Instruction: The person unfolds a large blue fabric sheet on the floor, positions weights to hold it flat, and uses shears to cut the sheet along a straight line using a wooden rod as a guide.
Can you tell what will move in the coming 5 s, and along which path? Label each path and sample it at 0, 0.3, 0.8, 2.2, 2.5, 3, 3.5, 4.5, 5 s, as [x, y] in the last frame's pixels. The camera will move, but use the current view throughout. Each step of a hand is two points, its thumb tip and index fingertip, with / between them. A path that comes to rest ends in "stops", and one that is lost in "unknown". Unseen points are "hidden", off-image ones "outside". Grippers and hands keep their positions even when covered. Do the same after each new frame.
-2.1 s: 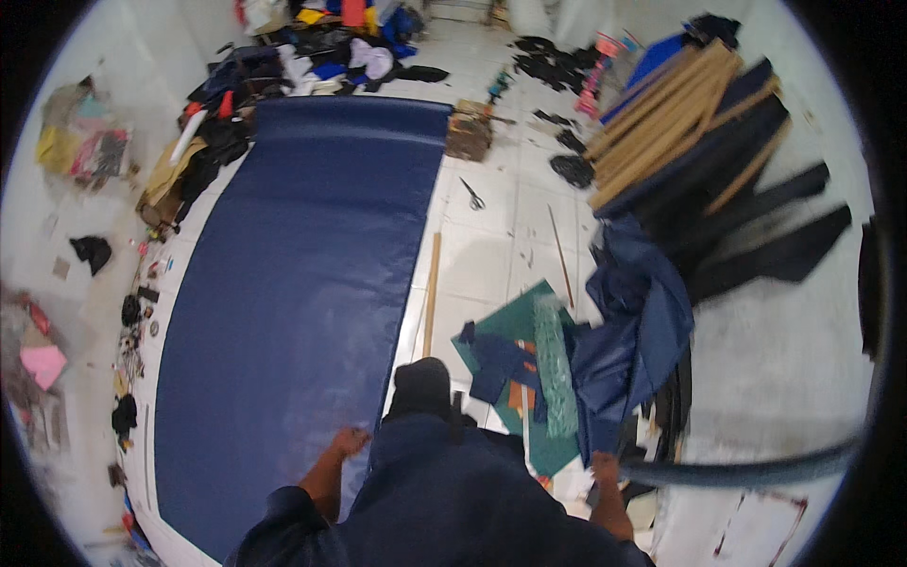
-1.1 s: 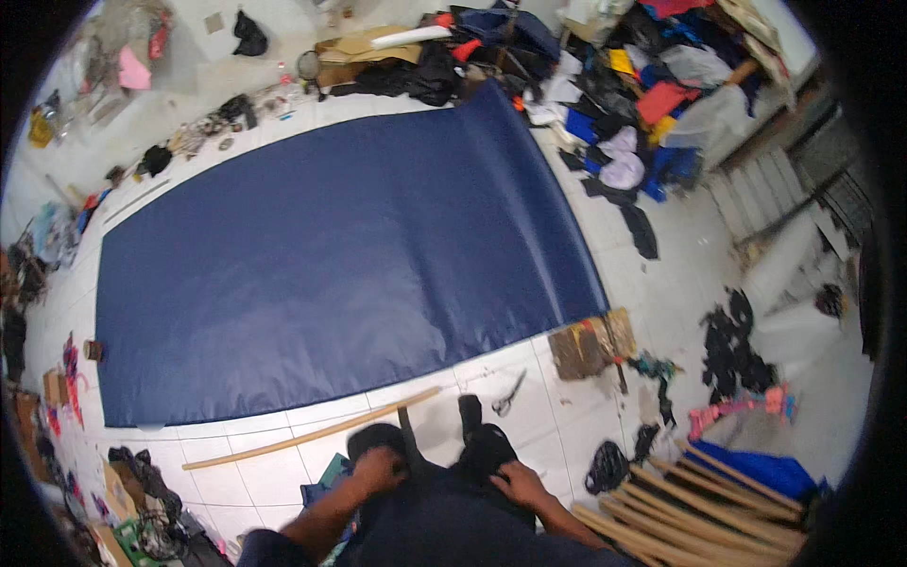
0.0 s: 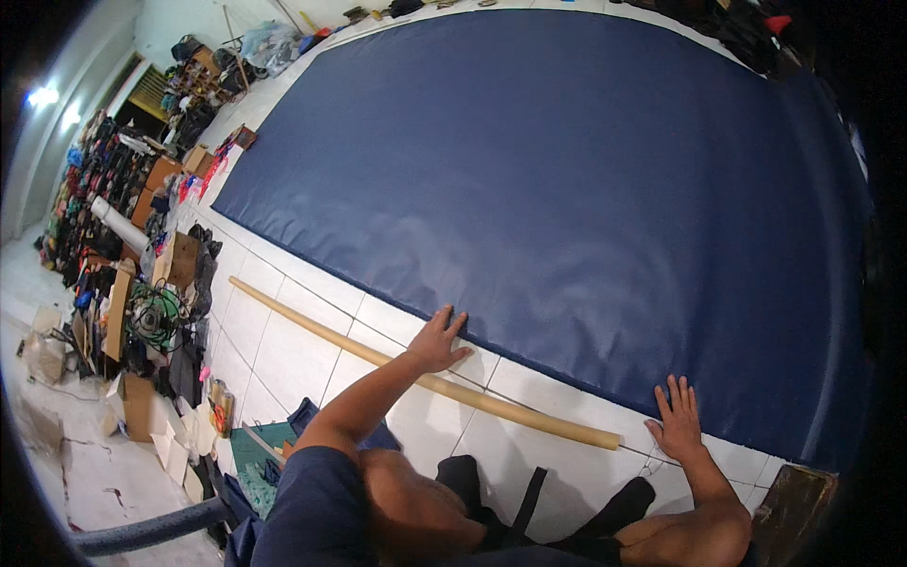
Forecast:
long wooden rod: [411, 374] [411, 374] [405, 360] [724, 233] [559, 250] [452, 388] [493, 424] stops
black-handled shears: [648, 459] [648, 459] [648, 459] [648, 459] [648, 459] [648, 459] [698, 523] [672, 465] [673, 456]
left hand: [470, 351]/[463, 312] [459, 337]/[445, 313] [408, 346]/[389, 354] [440, 321]/[409, 301] [431, 321]/[403, 301] [399, 345]/[394, 358] [459, 355]/[474, 332] [645, 418]/[658, 406] [645, 422]/[661, 408]
right hand: [647, 425]/[660, 388] [649, 427]/[669, 391] [587, 449]/[589, 422] [722, 386]/[731, 383] [646, 397]/[663, 370] [588, 457]/[588, 434] [663, 526]/[673, 531] [628, 546]/[644, 510] [650, 528]/[677, 491]

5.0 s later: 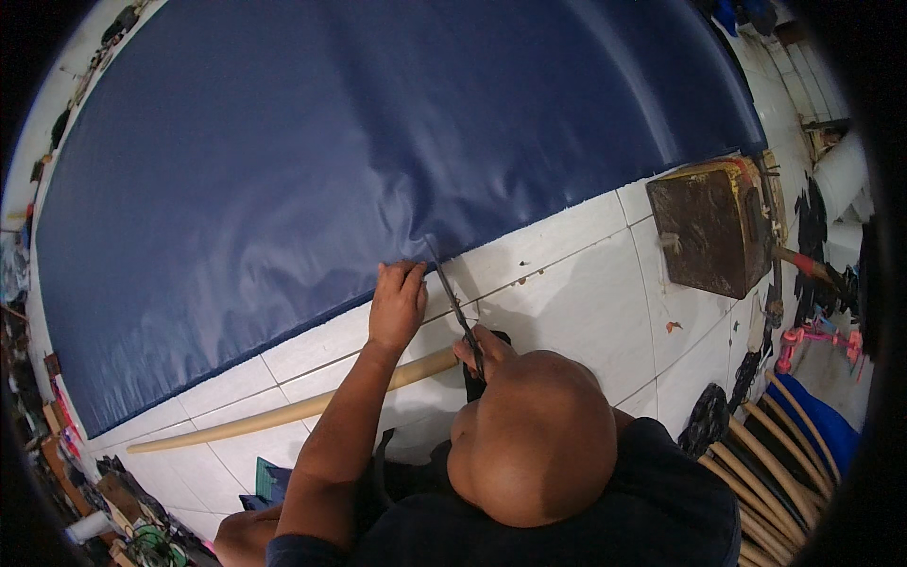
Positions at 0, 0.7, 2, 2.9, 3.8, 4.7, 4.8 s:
black-handled shears: [458, 310] [452, 311] [461, 305] [455, 306] [436, 267] [378, 142] [373, 125]
large blue fabric sheet: [340, 135] [340, 135] [338, 126] [330, 133] [327, 120] stops
left hand: [422, 288]/[422, 264] [420, 294]/[424, 267] [405, 266]/[399, 264] [394, 262]/[391, 262] [421, 307]/[414, 268] [419, 314]/[415, 272] [420, 315]/[417, 273]
right hand: [481, 416]/[492, 344] [451, 342]/[464, 348] [510, 387]/[492, 368] [470, 345]/[475, 346] [433, 309]/[448, 319] [369, 161]/[391, 191] [362, 142]/[384, 170]

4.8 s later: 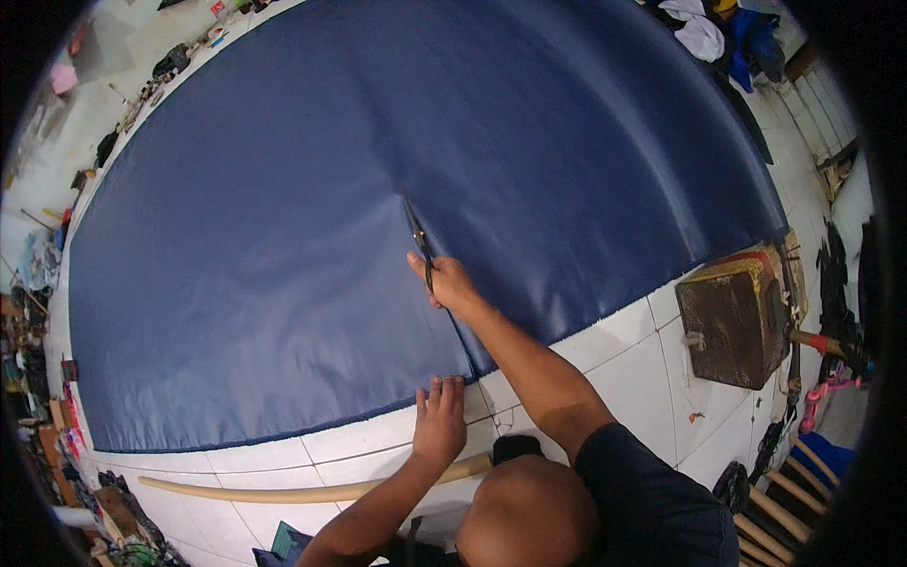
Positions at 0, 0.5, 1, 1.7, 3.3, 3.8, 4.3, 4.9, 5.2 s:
black-handled shears: [421, 240] [388, 163] [381, 139] [386, 143] [344, 61] [344, 44] [333, 16] [328, 1] [341, 1]
left hand: [456, 417]/[455, 380] [462, 425]/[458, 390] [394, 245]/[371, 225] [387, 207]/[363, 189] [322, 72]/[304, 68] [331, 77]/[313, 73] unknown
right hand: [410, 255]/[429, 282] [377, 172]/[396, 202] [370, 151]/[388, 175] [381, 158]/[396, 179] [335, 70]/[349, 85] [335, 50]/[348, 61] [326, 21]/[337, 30] [320, 8]/[331, 16] [334, 10]/[340, 21]

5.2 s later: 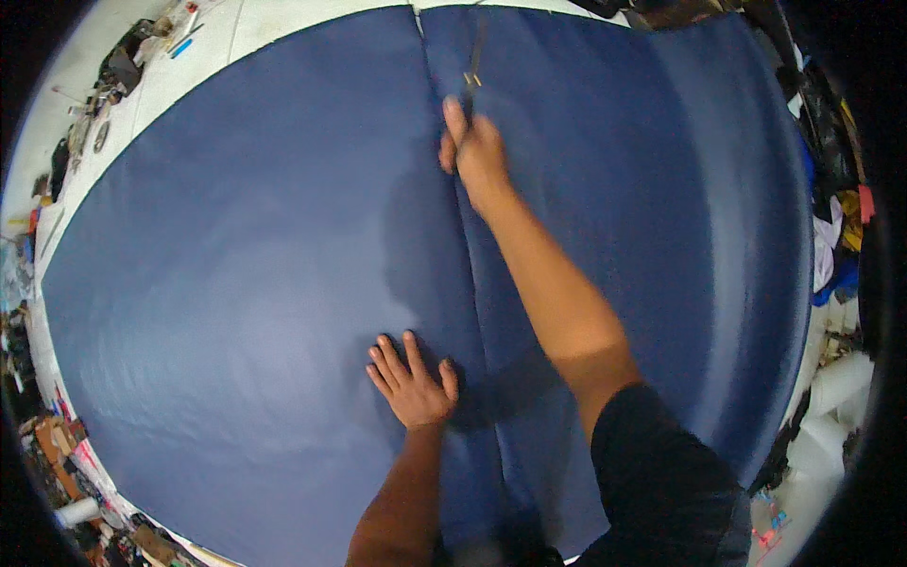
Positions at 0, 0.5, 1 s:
black-handled shears: [471, 81] [618, 452] [607, 429]
left hand: [443, 360]/[405, 333] [442, 343]/[400, 317] [415, 471]/[392, 449]
right hand: [451, 112]/[455, 139] [591, 463]/[614, 459] [584, 452]/[611, 449]

